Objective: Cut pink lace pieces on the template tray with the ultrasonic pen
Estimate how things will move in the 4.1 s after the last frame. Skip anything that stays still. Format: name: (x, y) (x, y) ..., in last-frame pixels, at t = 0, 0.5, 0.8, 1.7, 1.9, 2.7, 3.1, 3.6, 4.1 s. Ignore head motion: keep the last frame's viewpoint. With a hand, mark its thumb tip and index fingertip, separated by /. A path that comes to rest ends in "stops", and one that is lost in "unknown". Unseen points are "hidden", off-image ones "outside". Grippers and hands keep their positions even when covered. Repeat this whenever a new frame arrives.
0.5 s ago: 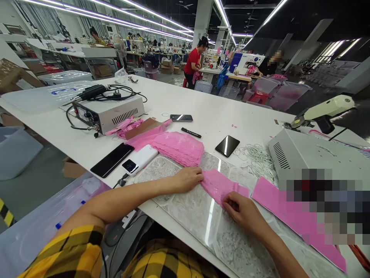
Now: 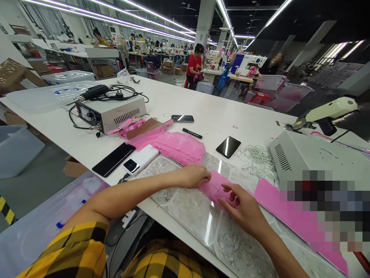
pink lace piece: (220, 189) (221, 192) (230, 198) (232, 194) (226, 204) (212, 219) (205, 220) (200, 204) (207, 197)
pink lace piece: hidden hidden hidden hidden (227, 185) (227, 185) (227, 185) (228, 189) (281, 245)
left hand: (206, 179)/(206, 184) (207, 178)/(209, 179) (219, 193)/(223, 177) (223, 176)/(229, 179) (193, 189)/(197, 195) (182, 204)/(185, 207) (186, 216)/(197, 212) (179, 194)/(188, 194) (207, 205)/(213, 204)
right hand: (219, 197)/(219, 187) (229, 183)/(224, 181) (234, 182)/(230, 183) (237, 202)/(234, 198) (253, 223)/(243, 216) (248, 256)/(235, 247) (223, 202)/(220, 199) (219, 167)/(217, 171) (333, 273)/(331, 276)

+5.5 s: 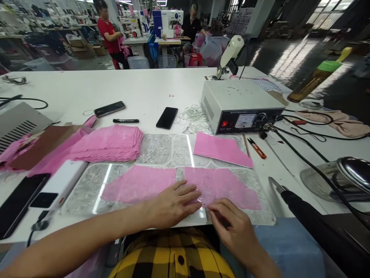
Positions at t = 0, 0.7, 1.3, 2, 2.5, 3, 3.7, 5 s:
pink lace piece: (142, 185) (142, 185) (142, 185) (142, 185) (142, 185) (138, 187) (149, 187) (149, 187)
left hand: (194, 211)/(201, 205) (190, 215)/(200, 208) (190, 217)/(199, 209) (190, 216)/(199, 210) (185, 215)/(193, 201) (174, 202)/(179, 180) (202, 153)/(202, 147) (202, 152)/(202, 147)
right hand: (214, 209)/(209, 210) (206, 200)/(207, 207) (206, 201)/(208, 209) (206, 204)/(214, 214) (237, 205)/(240, 203) unknown

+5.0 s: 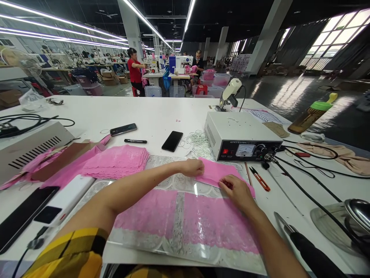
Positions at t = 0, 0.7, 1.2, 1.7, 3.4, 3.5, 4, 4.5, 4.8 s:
plain pink fabric piece: (221, 174) (225, 173) (221, 173) (224, 183) (161, 216) (153, 210) (160, 214) (145, 212) (144, 212)
plain pink fabric piece: hidden hidden hidden (224, 185) (192, 227) stops
left hand: (205, 178)/(205, 172) (215, 181)/(212, 176) (212, 172)/(212, 174) (208, 195)/(209, 196) (165, 189)/(175, 201) (158, 192)/(165, 204) (151, 204)/(147, 211) (133, 208)/(133, 214) (131, 203)/(133, 207)
right hand: (220, 182)/(220, 186) (223, 178)/(224, 185) (225, 179)/(225, 183) (235, 202)/(229, 201) (173, 215)/(156, 213) (158, 219)/(138, 222) (187, 200)/(187, 201) (173, 196)/(175, 201) (167, 192)/(168, 194)

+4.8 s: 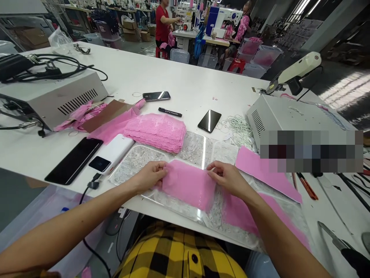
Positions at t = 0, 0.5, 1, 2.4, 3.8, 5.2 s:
plain pink fabric piece: (260, 217) (260, 217) (260, 217) (260, 217) (263, 209) (266, 211)
left hand: (175, 173)/(173, 175) (171, 173)/(174, 171) (170, 173)/(174, 172) (174, 193)/(180, 190) (194, 195)/(211, 187) (265, 229)/(280, 227)
right hand: (209, 171)/(207, 172) (212, 197)/(215, 204) (210, 203)/(213, 206) (208, 207)/(212, 213) (285, 210)/(278, 207) (313, 257)/(306, 240)

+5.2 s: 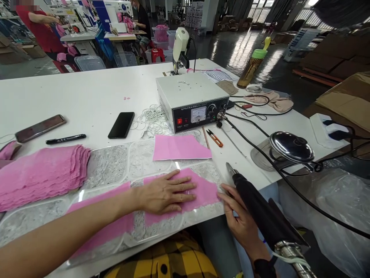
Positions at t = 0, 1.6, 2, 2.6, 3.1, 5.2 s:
black ultrasonic pen: (263, 214) (273, 211) (295, 218) (292, 228) (291, 226) hidden
left hand: (184, 211)/(198, 197) (180, 212)/(195, 204) (180, 211)/(194, 204) (181, 212)/(194, 204) (181, 213)/(195, 204) (135, 241)/(152, 225)
right hand: (226, 203)/(216, 194) (250, 196)/(275, 182) (326, 218)/(300, 198) (300, 227)/(288, 211) (300, 227)/(287, 213) unknown

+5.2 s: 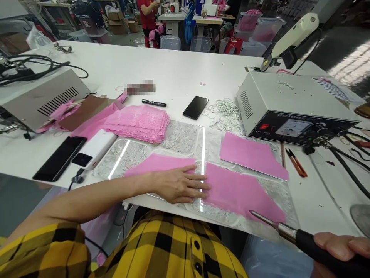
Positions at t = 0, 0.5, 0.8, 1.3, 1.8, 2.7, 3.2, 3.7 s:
black ultrasonic pen: hidden hidden hidden (260, 227) (259, 227) (260, 233) (254, 226) (249, 220)
left hand: (194, 203)/(208, 200) (193, 208)/(206, 203) (192, 209)/(207, 203) (192, 211)/(206, 204) (194, 213)/(208, 204) (195, 214)/(208, 201) (182, 179)/(190, 178) (175, 199)/(188, 193)

